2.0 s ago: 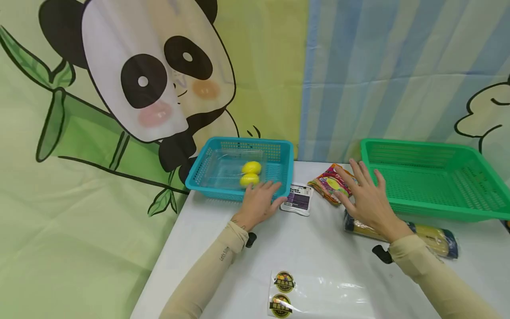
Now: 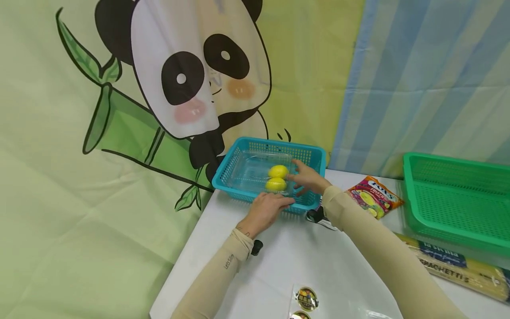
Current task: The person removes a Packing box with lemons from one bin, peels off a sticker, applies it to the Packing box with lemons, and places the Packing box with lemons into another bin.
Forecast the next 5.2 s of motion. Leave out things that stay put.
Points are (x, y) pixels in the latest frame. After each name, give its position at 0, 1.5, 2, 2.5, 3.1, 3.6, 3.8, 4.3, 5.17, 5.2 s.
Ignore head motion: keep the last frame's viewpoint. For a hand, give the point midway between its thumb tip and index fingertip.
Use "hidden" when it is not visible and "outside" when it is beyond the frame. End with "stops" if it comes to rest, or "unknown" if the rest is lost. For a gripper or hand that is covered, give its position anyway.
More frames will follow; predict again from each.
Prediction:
clear plastic box with two lemons: (264, 174) (262, 174) (265, 173) (270, 162) (284, 145) (314, 141) (328, 142) (362, 153) (375, 203) (375, 204)
right hand: (287, 167) (283, 170) (288, 168) (295, 160) (315, 145) (352, 138) (367, 141) (406, 156) (426, 213) (425, 215)

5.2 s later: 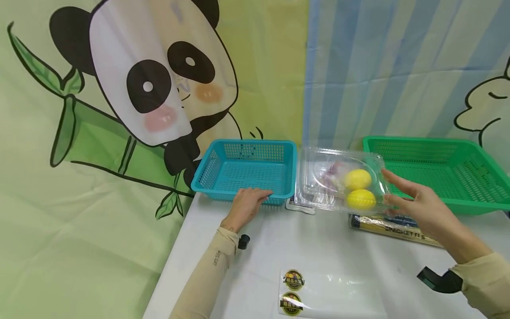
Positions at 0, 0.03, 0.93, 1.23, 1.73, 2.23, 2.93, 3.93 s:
clear plastic box with two lemons: (341, 181) (342, 182) (331, 227) (330, 228) (328, 236) (324, 234) stops
left hand: (268, 196) (269, 195) (268, 195) (268, 195) (268, 195) (268, 194) (268, 194) (273, 268)
right hand: (382, 183) (382, 184) (370, 227) (369, 229) (366, 236) (359, 236) (363, 235) (321, 292)

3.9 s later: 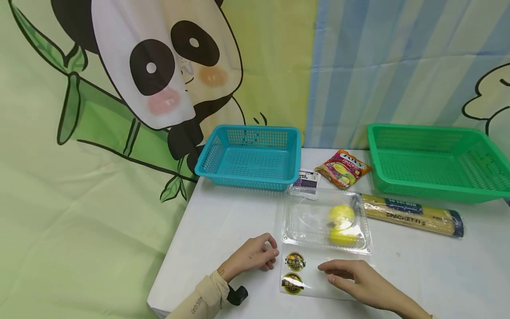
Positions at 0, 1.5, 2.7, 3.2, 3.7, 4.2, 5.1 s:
round black and gold sticker: (295, 261) (303, 266) (305, 262) (313, 259) (321, 231) (322, 210) (325, 205)
glossy white sticker backing sheet: (330, 275) (335, 277) (341, 280) (329, 278) stops
left hand: (276, 252) (292, 261) (292, 265) (287, 267) (293, 234) (319, 212) (317, 209)
right hand: (323, 274) (295, 270) (303, 269) (315, 260) (326, 231) (321, 214) (335, 201)

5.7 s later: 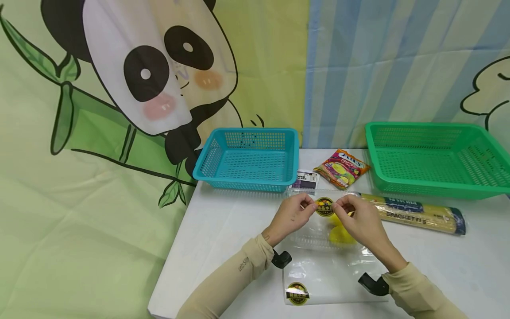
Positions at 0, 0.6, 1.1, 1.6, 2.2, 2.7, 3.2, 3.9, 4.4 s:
left hand: (315, 208) (316, 210) (315, 211) (315, 213) (313, 211) (319, 206) (322, 218) (309, 216) (288, 204)
right hand: (333, 209) (336, 212) (334, 212) (333, 213) (336, 214) (328, 214) (328, 226) (339, 224) (370, 212)

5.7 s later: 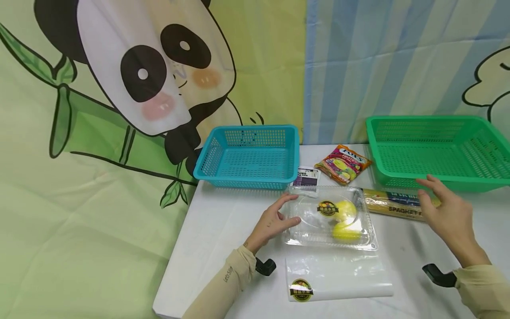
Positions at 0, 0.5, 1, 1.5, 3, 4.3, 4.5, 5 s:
clear plastic box with two lemons: (330, 218) (330, 218) (331, 214) (331, 218) (361, 183) (419, 135) (426, 135) (437, 141)
round black and gold sticker: (328, 208) (328, 208) (329, 205) (329, 210) (353, 176) (413, 125) (420, 127) (432, 132)
left hand: (297, 208) (297, 209) (296, 208) (296, 213) (312, 183) (372, 131) (380, 131) (393, 136)
right hand: (421, 186) (427, 179) stops

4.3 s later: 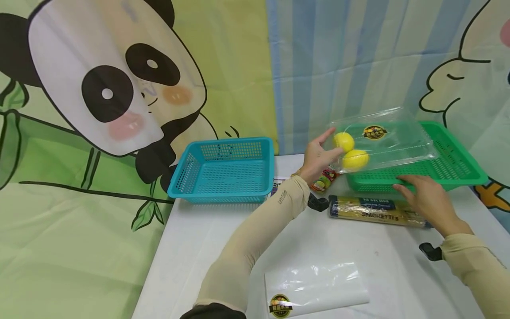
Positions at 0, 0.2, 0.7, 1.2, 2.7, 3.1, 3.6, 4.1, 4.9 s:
clear plastic box with two lemons: (381, 141) (387, 141) (398, 146) (400, 149) (399, 157) stops
round black and gold sticker: (375, 132) (381, 133) (393, 137) (396, 141) (398, 150) stops
left hand: (339, 139) (346, 138) (359, 142) (364, 145) (369, 150) (368, 152) (368, 151) (368, 146) (361, 152)

